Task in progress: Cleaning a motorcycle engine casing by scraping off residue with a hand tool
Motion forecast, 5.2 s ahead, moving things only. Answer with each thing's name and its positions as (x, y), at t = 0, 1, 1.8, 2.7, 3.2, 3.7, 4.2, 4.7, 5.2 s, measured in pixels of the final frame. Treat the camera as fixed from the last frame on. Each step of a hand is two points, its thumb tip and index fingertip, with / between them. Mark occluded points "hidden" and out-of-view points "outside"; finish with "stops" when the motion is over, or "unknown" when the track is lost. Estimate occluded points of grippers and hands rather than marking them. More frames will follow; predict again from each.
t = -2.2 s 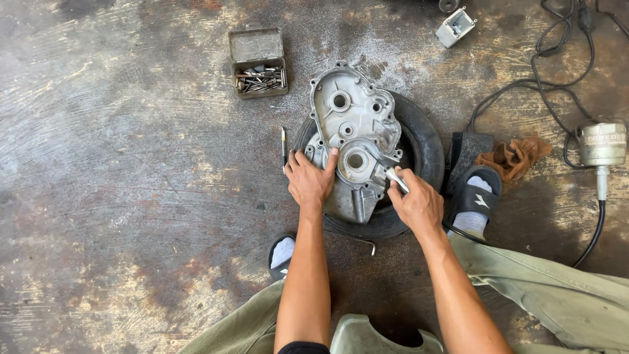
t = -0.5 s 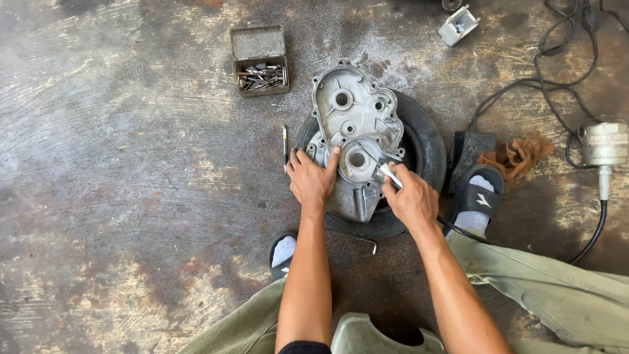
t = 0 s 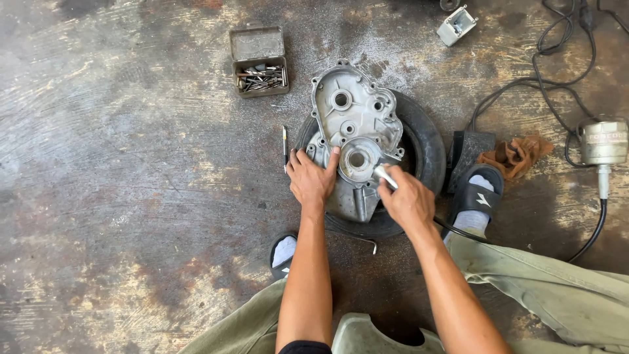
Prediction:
rotary tool handpiece: (385, 176) (394, 180) (403, 182) (402, 181) (403, 180) (400, 180) (400, 181) (399, 180) (395, 183)
left hand: (338, 148)/(306, 151) (336, 147)/(304, 150) (338, 148)/(305, 150) (338, 147)/(306, 150) (338, 147)/(306, 150) (337, 147)/(305, 150) (337, 147)/(304, 150) (336, 144)/(325, 133) (388, 188)/(330, 140)
right hand: (382, 181)/(385, 172) (390, 186)/(394, 175) (401, 187)/(406, 181) (400, 187)/(404, 180) (401, 186)/(405, 179) (399, 186)/(403, 179) (398, 186)/(402, 179) (397, 188)/(400, 174) (393, 191)/(396, 175)

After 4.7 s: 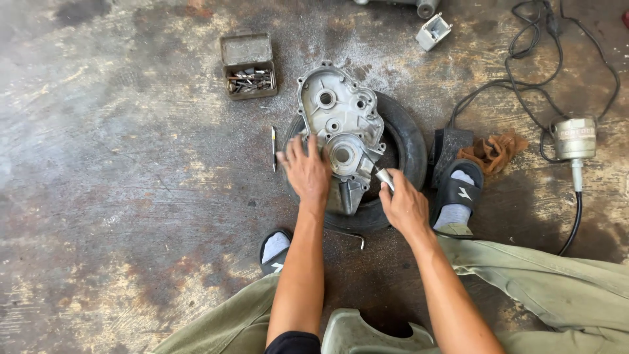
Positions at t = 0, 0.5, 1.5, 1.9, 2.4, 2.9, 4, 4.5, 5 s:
rotary tool handpiece: (385, 178) (382, 180) (378, 178) (378, 178) (379, 177) (378, 174) (377, 174) (388, 172) (396, 167)
left hand: (325, 145)/(314, 135) (375, 184)/(318, 140) (373, 183)/(319, 138) (373, 182)/(319, 138) (374, 180)/(320, 138) (374, 180)/(319, 138) (372, 177)/(319, 139) (351, 153)/(320, 139) (330, 152)/(290, 141)
right hand: (384, 185)/(387, 172) (380, 188)/(383, 173) (378, 185)/(377, 176) (378, 183)/(378, 174) (380, 184)/(379, 175) (379, 182)/(378, 172) (379, 179)/(377, 170) (387, 178)/(385, 163) (394, 174)/(397, 159)

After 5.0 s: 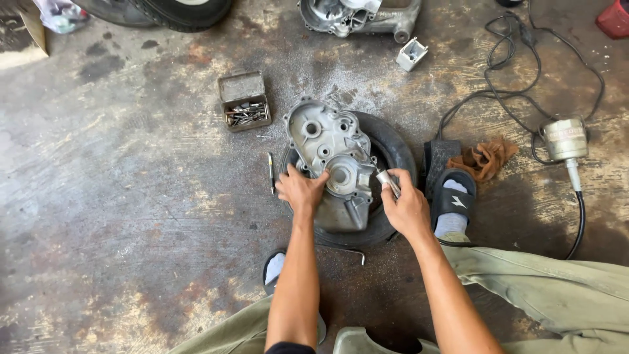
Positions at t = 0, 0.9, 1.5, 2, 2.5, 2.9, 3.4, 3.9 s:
rotary tool handpiece: (387, 182) (372, 191) (375, 193) stops
left hand: (329, 173)/(292, 166) (332, 181)/(297, 181) (317, 183)/(299, 179) stops
right hand: (386, 189)/(389, 175) (371, 195)/(374, 187) (372, 198)/(375, 192) (372, 194)/(375, 187) (376, 195)/(380, 189) (370, 193)/(374, 185) (375, 195)/(379, 189) (376, 195)/(379, 188)

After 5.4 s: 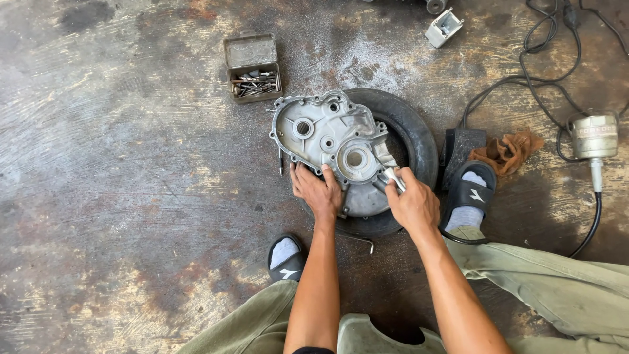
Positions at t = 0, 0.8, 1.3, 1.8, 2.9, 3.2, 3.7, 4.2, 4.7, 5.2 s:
rotary tool handpiece: (394, 178) (385, 175) (387, 175) (387, 176) (387, 176) (382, 177) stops
right hand: (391, 183)/(395, 178) (382, 180)/(385, 172) (383, 182)/(386, 173) (385, 181)/(388, 173) (384, 182)/(387, 174) (379, 184)/(382, 176) stops

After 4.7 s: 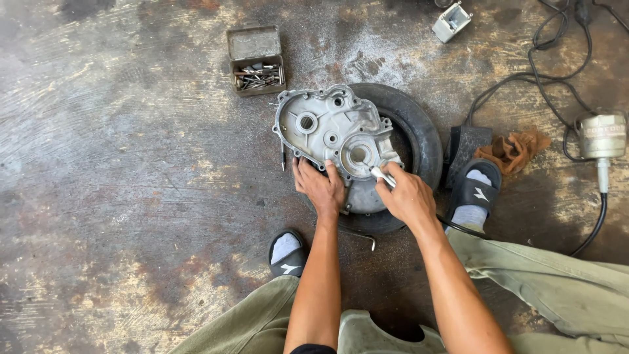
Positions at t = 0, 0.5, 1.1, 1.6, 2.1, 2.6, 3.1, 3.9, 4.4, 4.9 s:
silver engine casing half: (342, 142) (341, 142) (338, 141) (323, 144) (333, 146) (353, 155) (335, 156) (401, 189) (415, 185) (407, 175)
rotary tool handpiece: (381, 175) (383, 175) (424, 154) (433, 151) (409, 163) (438, 163) (436, 151) hidden hidden hidden
left hand: (329, 163)/(310, 156) (329, 164)/(310, 157) (326, 162)/(309, 158) (312, 164)/(296, 161) (319, 169)/(302, 157) (347, 176)/(320, 161) (338, 189)/(285, 164) (346, 192)/(337, 159) (356, 179)/(359, 153) (351, 169)/(350, 153)
right hand: (382, 182)/(385, 175) (383, 181)/(385, 173) (421, 160)/(427, 156) (431, 156)/(434, 155) (411, 170)/(405, 170) (441, 174)/(437, 169) (433, 162)/(444, 154) (504, 229)/(487, 189) (502, 244)/(497, 207) (508, 248)/(505, 212)

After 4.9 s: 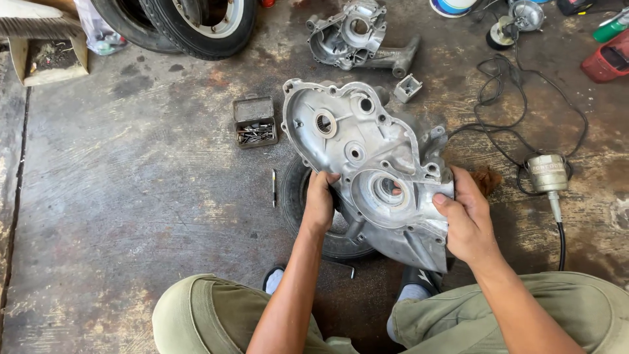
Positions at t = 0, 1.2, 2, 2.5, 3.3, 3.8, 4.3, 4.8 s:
silver engine casing half: (370, 169) (368, 168) (370, 170) (370, 172) (375, 177) (377, 182) (357, 132) (323, 154)
left hand: (335, 177)/(335, 169) (338, 170)/(336, 162) (337, 169)/(337, 162) (336, 171)/(337, 164) (338, 172)/(340, 173) (344, 174)/(345, 176) (321, 154)/(316, 141) (251, 148)/(242, 139)
right hand: (434, 199)/(428, 176) (443, 194)/(432, 173) (442, 189)/(425, 167) (446, 188)/(425, 163) (444, 187)/(426, 165) (432, 179)/(419, 161) (399, 184)/(393, 163) (349, 191)/(342, 181)

